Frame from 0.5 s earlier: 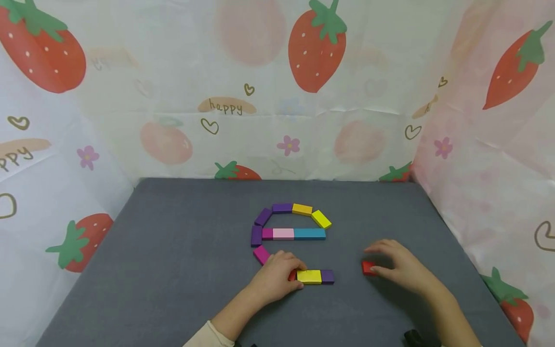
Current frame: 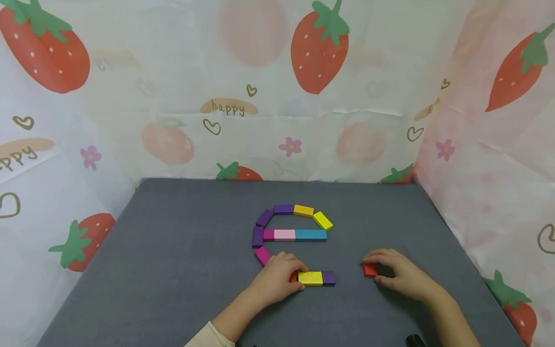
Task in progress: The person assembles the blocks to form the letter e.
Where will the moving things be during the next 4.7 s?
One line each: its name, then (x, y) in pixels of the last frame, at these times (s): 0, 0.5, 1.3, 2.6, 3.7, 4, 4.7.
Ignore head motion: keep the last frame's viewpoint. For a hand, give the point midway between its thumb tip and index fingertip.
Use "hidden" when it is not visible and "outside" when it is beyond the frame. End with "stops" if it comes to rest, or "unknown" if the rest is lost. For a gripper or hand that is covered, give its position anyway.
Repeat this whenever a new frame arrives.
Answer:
small red block: (370, 270) (371, 270) (368, 271) (351, 273) (339, 276) stops
right hand: (358, 264) (359, 264) (355, 265) (341, 268) (330, 272) stops

